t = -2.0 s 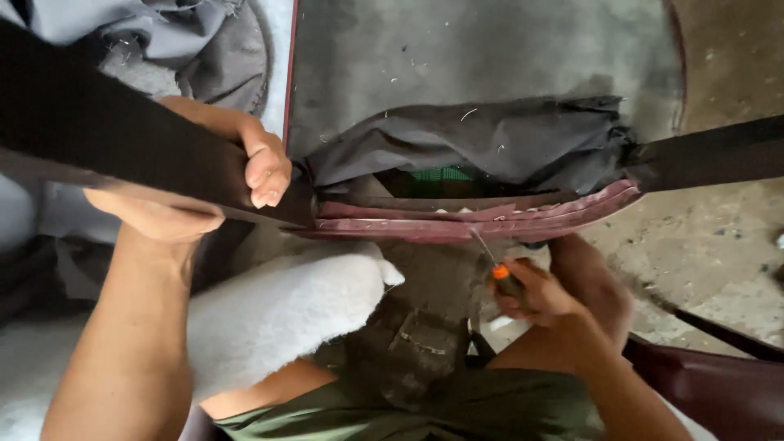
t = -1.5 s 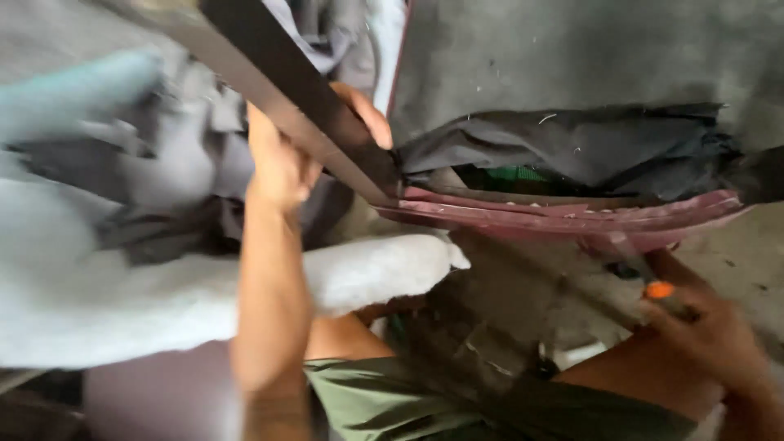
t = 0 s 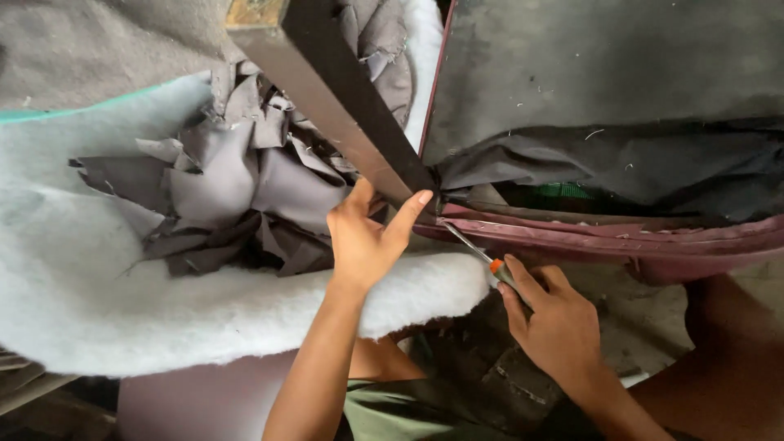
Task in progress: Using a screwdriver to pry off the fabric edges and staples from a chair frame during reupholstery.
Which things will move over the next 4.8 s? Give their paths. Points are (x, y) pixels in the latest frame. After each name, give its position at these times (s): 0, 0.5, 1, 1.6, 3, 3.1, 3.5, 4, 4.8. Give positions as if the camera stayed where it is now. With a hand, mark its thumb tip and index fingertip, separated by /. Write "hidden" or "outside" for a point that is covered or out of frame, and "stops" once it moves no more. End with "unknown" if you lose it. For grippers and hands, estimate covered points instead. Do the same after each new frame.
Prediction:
screwdriver with orange and grey handle: (495, 265) (487, 260) (491, 265) (568, 299) (671, 326) (674, 322) (652, 298) (700, 289) (693, 284)
wooden chair with maroon upholstery: (619, 120) (600, 123) (594, 124) (604, 119) (674, 123) (672, 121) (653, 122) (658, 113) (624, 126)
left hand: (423, 193)/(389, 206) (424, 196)/(358, 223) (424, 202)/(381, 226) (414, 207)/(364, 211) (525, 239)/(520, 225) (542, 245)/(531, 223) (534, 261)/(527, 220) (561, 272)/(553, 216) (541, 267)/(537, 233)
right hand: (505, 290)/(509, 259) (493, 281)/(499, 254) (500, 268)/(498, 287) (582, 308)/(562, 316) (683, 352)/(681, 330) (688, 348)/(692, 323) (661, 321)/(665, 291) (710, 312)/(710, 295) outside/(712, 279)

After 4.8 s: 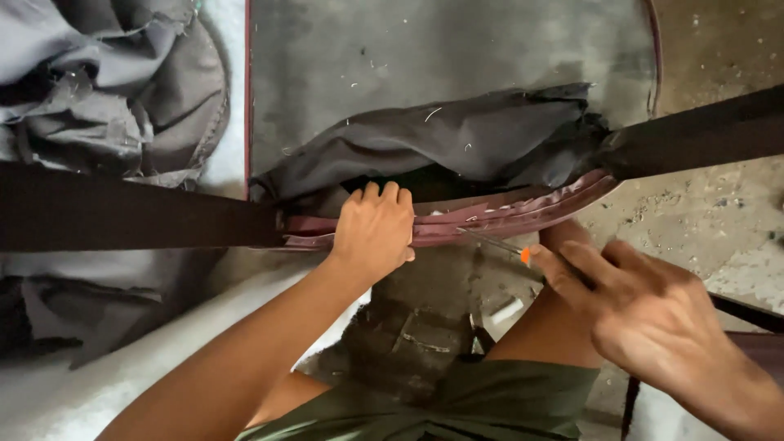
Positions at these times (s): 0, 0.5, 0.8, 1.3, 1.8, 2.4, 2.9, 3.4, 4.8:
screwdriver with orange and grey handle: (526, 256) (511, 271) (519, 272) (492, 269) (547, 245) (541, 252) (540, 236) (545, 247) (554, 244)
left hand: (406, 249)/(394, 219) (408, 237)/(396, 217) (411, 238)/(396, 211) (394, 231)/(389, 211) (409, 245)/(389, 209) (411, 242)/(391, 213) (406, 238)/(392, 214) (407, 241)/(389, 215) (407, 244)/(383, 214)
right hand: (600, 275)/(538, 250) (540, 295)/(520, 264) (526, 283)/(527, 268) (506, 281)/(500, 280) (562, 264)/(556, 230) (550, 265)/(553, 242) (593, 239)/(559, 227) (547, 260)/(555, 246) (559, 256)/(575, 240)

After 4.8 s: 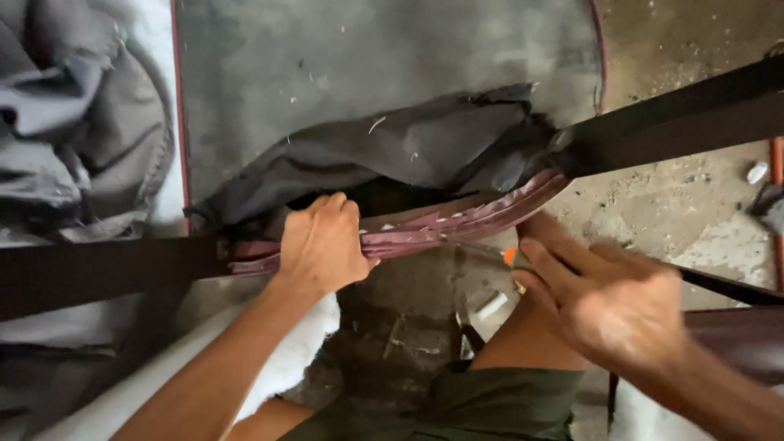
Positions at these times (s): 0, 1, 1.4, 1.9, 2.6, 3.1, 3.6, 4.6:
screwdriver with orange and grey handle: (510, 256) (540, 241) (529, 238) (549, 237) (522, 226) (557, 234) (539, 244) (568, 231)
wooden chair with maroon upholstery: (392, 104) (395, 90) (391, 83) (366, 83) (416, 42) (386, 98) (384, 108) (380, 100)
left hand: (373, 260)/(345, 234) (376, 264)/(345, 227) (379, 264)/(350, 223) (342, 202)/(339, 212) (389, 226)/(370, 196) (373, 259)/(342, 226) (371, 261)/(342, 234) (368, 259)/(342, 228)
right hand: (515, 268)/(529, 251) (550, 256)/(554, 232) (554, 261)/(542, 233) (550, 249)/(558, 240) (528, 227)/(517, 235) (566, 248)/(582, 222) (547, 249)/(580, 258) (574, 243)/(591, 234)

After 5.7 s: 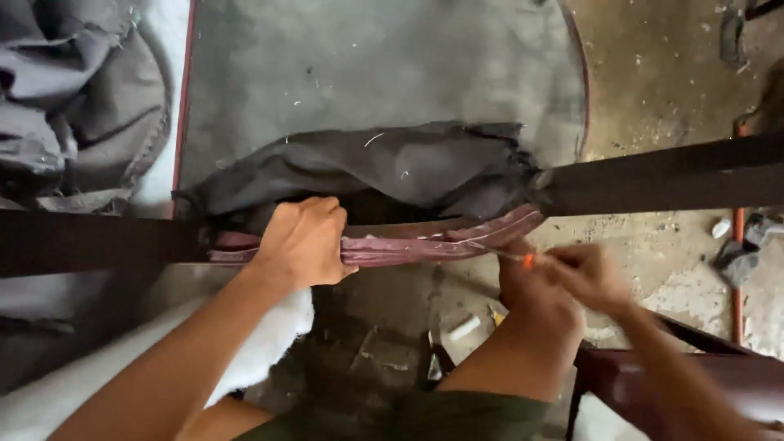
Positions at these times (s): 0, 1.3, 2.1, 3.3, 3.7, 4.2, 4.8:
screwdriver with orange and grey handle: (527, 260) (553, 264) (527, 252) (584, 261) (575, 254) (562, 251) (540, 243)
left hand: (352, 271)/(333, 236) (352, 264)/(331, 237) (349, 271)/(330, 234) (350, 278)/(329, 251) (356, 265)/(330, 243) (354, 266)/(331, 244) (360, 256)/(334, 238)
right hand: (540, 259)/(538, 270) (555, 272)/(572, 267) (529, 244)/(528, 262) (581, 267)/(635, 275) (576, 262)/(594, 255) (563, 254)/(579, 257) (540, 234)/(541, 251)

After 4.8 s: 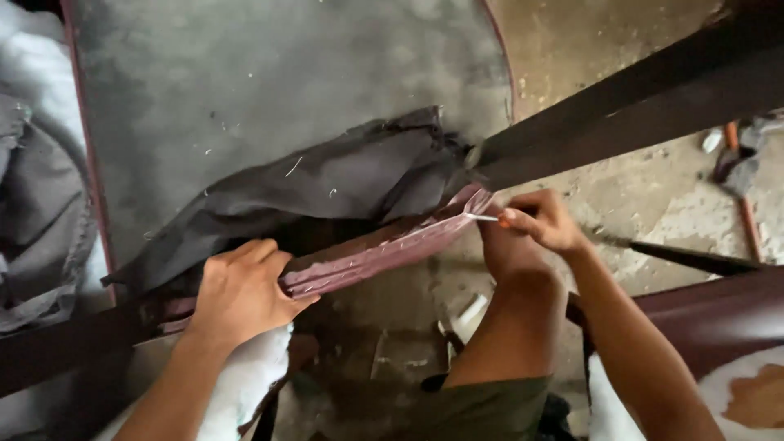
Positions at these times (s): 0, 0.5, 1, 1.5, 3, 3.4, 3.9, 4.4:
screwdriver with orange and grey handle: (502, 219) (551, 209) (544, 220) (539, 223) (558, 211) (552, 202) (512, 215) (547, 209)
right hand: (499, 211)/(506, 227) (548, 226)/(588, 213) (532, 224)/(598, 241) (535, 231)/(557, 215) (560, 218)/(576, 224) (557, 206)/(570, 216) (517, 206)/(507, 224) (560, 199)/(568, 218)

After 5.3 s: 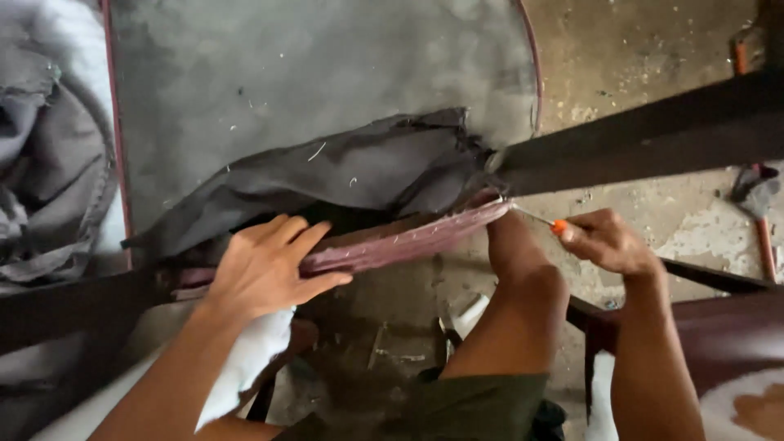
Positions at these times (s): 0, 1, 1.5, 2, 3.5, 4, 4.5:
wooden chair with maroon upholstery: (321, 120) (339, 133) (394, 126) (435, 127) (313, 140) (355, 123) (349, 124)
left hand: (349, 278)/(325, 230) (453, 240)/(440, 217) (494, 217)/(462, 231) (496, 220)/(484, 240) (393, 250)/(401, 239) (343, 202)/(341, 193) (367, 210)/(332, 237)
right hand: (561, 225)/(578, 249) (759, 24)/(752, 15) outside outside unknown

